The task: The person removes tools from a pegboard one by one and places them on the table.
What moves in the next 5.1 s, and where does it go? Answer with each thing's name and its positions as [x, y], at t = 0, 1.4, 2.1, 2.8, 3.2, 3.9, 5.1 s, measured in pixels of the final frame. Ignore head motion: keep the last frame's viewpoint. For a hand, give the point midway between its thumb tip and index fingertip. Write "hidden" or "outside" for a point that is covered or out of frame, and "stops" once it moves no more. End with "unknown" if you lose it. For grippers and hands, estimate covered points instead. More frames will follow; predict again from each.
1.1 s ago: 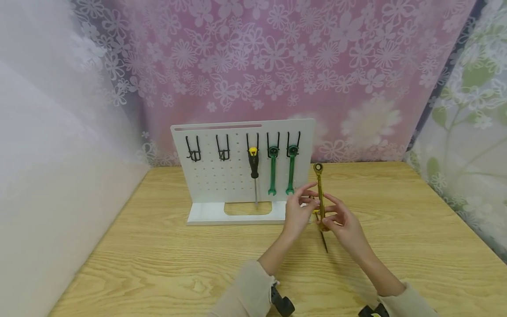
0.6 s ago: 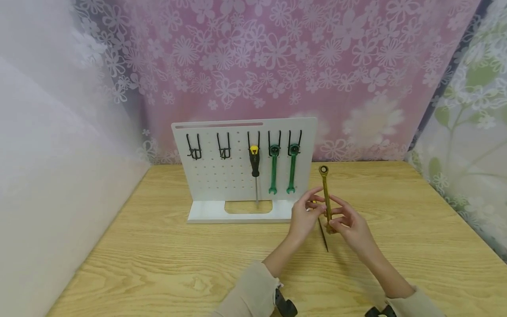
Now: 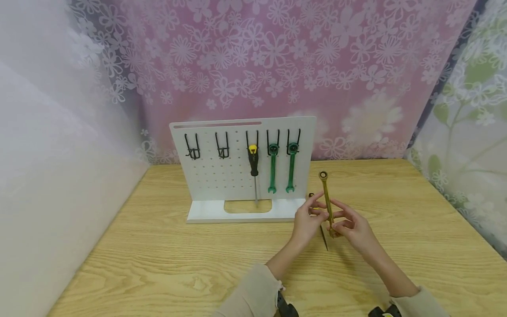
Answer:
gold combination wrench: [328, 204] [330, 215] [329, 216] stops
left hand: [331, 202] [332, 214] [333, 218] [334, 220] [334, 222] stops
right hand: [336, 212] [338, 222] [337, 223] [338, 223] [338, 224] [338, 230] [338, 232]

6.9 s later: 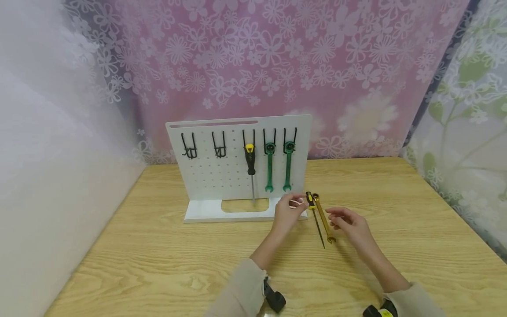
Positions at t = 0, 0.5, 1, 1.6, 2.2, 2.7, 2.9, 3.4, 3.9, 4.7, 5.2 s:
large black and yellow screwdriver: [251, 175] [251, 175] [251, 175] [252, 176] [254, 179] [254, 181] [254, 182] [255, 184] [263, 184] [301, 189] [318, 194]
left hand: [311, 199] [285, 184] [255, 176] [257, 177] [258, 170] [259, 174] [259, 176] [259, 178] [268, 178] [305, 182] [322, 187]
right hand: [334, 212] [308, 200] [273, 191] [260, 195] [261, 200] [263, 205] [263, 207] [262, 211] [270, 213] [305, 216] [324, 216]

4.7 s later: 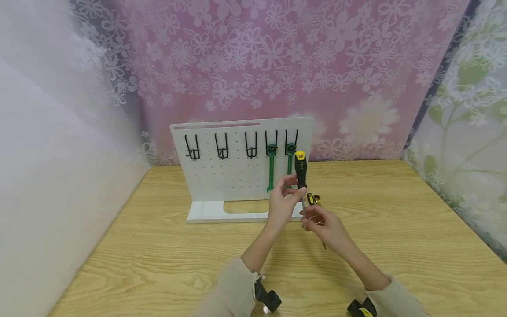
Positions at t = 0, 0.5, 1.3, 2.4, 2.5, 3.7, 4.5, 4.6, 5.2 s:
large black and yellow screwdriver: [303, 190] [319, 195] [330, 200] [336, 210] [337, 211] [341, 214] [339, 217] stops
left hand: [307, 182] [323, 187] [332, 190] [337, 200] [337, 202] [346, 212] [343, 217] stops
right hand: [306, 217] [326, 216] [340, 217] [346, 224] [347, 225] [352, 224] [350, 227] [350, 227] [348, 230]

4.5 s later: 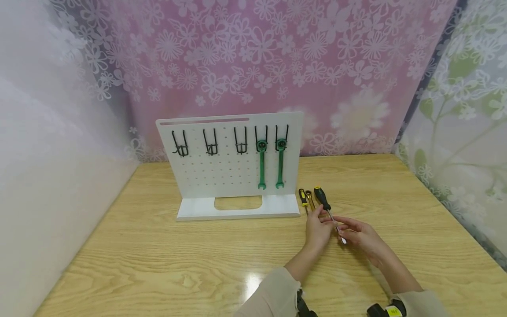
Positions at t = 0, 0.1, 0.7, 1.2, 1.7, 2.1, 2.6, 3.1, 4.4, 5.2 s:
left hand: [334, 213] [333, 213] [333, 214] [332, 214] [330, 208] [330, 209] [329, 205] [315, 194] [267, 166] [269, 170]
right hand: [341, 223] [341, 223] [338, 226] [338, 228] [336, 229] [337, 227] [338, 223] [336, 220] [276, 180] [271, 191]

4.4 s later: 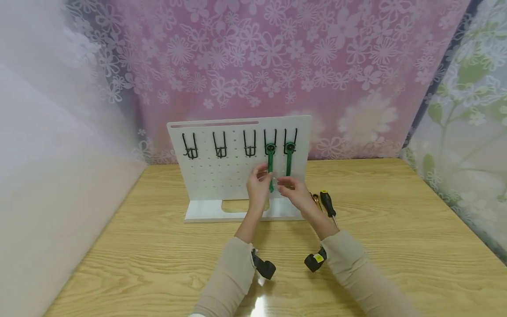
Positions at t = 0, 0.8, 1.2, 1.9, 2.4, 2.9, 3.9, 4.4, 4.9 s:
green combination wrench: [270, 168] [273, 173] [274, 174] [275, 176] [274, 177] [275, 178] [280, 184] [297, 189] [320, 195]
left hand: [275, 169] [277, 173] [277, 174] [280, 174] [279, 174] [279, 175] [284, 183] [301, 188] [324, 192]
right hand: [284, 183] [279, 194] [279, 196] [282, 197] [281, 198] [282, 200] [287, 209] [303, 215] [326, 217]

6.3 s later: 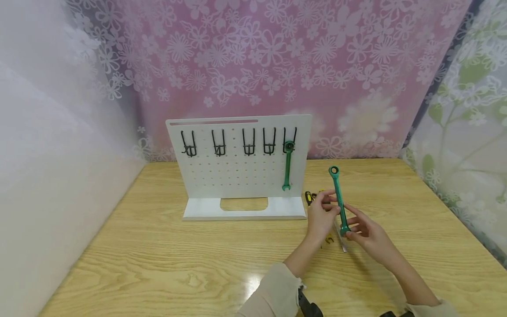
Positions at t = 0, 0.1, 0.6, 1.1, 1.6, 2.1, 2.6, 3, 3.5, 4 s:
green combination wrench: [340, 201] [341, 201] [345, 205] [347, 207] [347, 211] [348, 214] [346, 216] [345, 220] stops
left hand: [343, 199] [345, 201] [349, 207] [350, 213] [353, 218] [355, 222] [353, 225] [353, 227] [353, 229] [354, 231]
right hand: [350, 218] [351, 219] [356, 222] [359, 224] [360, 226] [361, 227] [359, 228] [359, 228] [356, 230] [356, 232]

